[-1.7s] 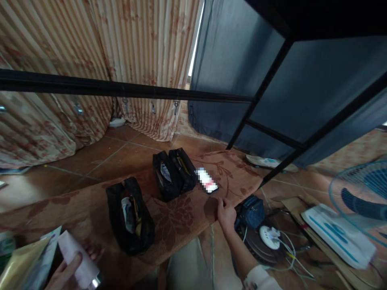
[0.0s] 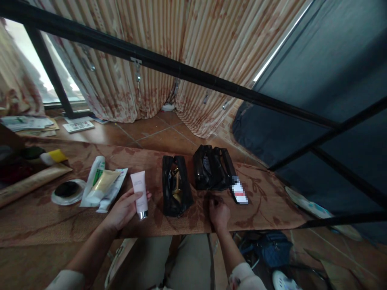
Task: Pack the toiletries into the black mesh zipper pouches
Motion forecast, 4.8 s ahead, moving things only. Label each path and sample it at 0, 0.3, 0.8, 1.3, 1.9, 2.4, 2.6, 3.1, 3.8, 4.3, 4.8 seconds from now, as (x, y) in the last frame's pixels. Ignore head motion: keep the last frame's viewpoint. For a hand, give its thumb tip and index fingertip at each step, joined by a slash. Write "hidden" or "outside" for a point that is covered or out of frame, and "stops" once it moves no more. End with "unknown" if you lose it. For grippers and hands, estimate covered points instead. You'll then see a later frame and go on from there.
left hand: (143, 194)/(144, 188) (145, 198)/(145, 188) (146, 202)/(147, 186) (147, 200)/(147, 185) (147, 199)/(147, 187) stops

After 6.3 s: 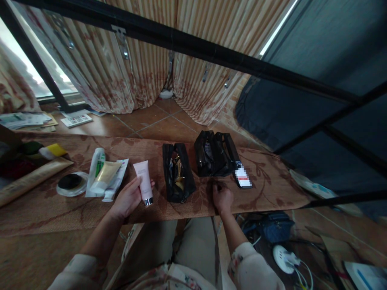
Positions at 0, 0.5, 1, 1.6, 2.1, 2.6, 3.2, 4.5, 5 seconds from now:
pale pink tube with silver cap: (144, 182) (144, 182) (145, 182) (148, 183) (152, 184) (151, 184) (161, 175) (205, 202) (205, 211)
left hand: (143, 179)/(148, 175) (140, 178)/(148, 174) (143, 179)/(148, 175) (151, 190)/(152, 178) (156, 204)/(156, 189) (157, 205)/(157, 194) (160, 184)/(153, 167) (215, 210)/(211, 214) (202, 211)/(211, 226)

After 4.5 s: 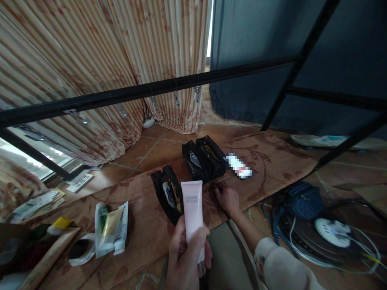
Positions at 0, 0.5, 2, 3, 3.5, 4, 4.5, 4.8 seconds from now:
pale pink tube with silver cap: (193, 219) (203, 226) (208, 231) (168, 190) (170, 189) (167, 186) (170, 192) (170, 196)
left hand: (203, 225)/(205, 229) (198, 228)/(214, 239) (209, 231)/(205, 224) (172, 187)/(162, 180) (173, 186)/(165, 179) (171, 188)/(164, 182) (176, 192)/(173, 188) (174, 193)/(175, 189)

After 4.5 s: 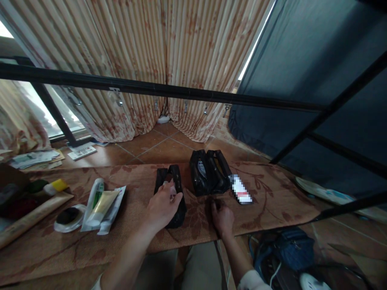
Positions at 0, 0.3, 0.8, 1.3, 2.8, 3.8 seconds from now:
pale pink tube with silver cap: (172, 191) (171, 194) (169, 200) stops
left hand: (179, 193)/(176, 188) (179, 193)/(179, 189) (153, 208)/(150, 199) (171, 237)/(171, 236) (179, 224)/(184, 231) (180, 213)/(185, 213)
right hand: (214, 202)/(214, 204) (214, 202)/(214, 204) (214, 202)/(214, 203) (214, 202)/(215, 202) (181, 233)/(185, 220) (182, 227)/(180, 229)

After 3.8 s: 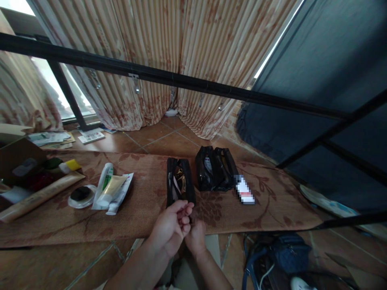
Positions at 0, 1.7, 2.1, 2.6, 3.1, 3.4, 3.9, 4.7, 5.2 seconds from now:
black mesh pouch with gold items: (181, 184) hidden (185, 174) (192, 166) (190, 167) (190, 167) (190, 168) (186, 170) (186, 170)
right hand: (184, 217)/(182, 219) (181, 216)/(184, 216) (187, 205)/(188, 201) (190, 204)/(189, 199) (190, 205)/(188, 200) (190, 205)/(188, 201) (190, 205)/(187, 202) (188, 209)/(188, 208) unknown

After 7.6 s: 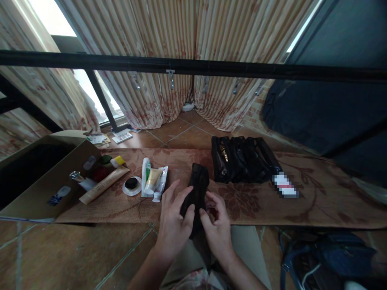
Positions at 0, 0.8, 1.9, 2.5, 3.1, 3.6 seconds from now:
empty black mesh pouch: (196, 196) (199, 187) (203, 186) stops
left hand: (188, 206)/(191, 189) (190, 202)/(194, 185) (196, 201)/(194, 185) (194, 204)/(186, 186) (181, 199)/(184, 195) (187, 215)/(191, 194)
right hand: (205, 211)/(207, 194) (207, 213)/(204, 206) (204, 211)/(212, 194) (200, 212)/(211, 194) (204, 213)/(206, 201) (208, 213)/(207, 200)

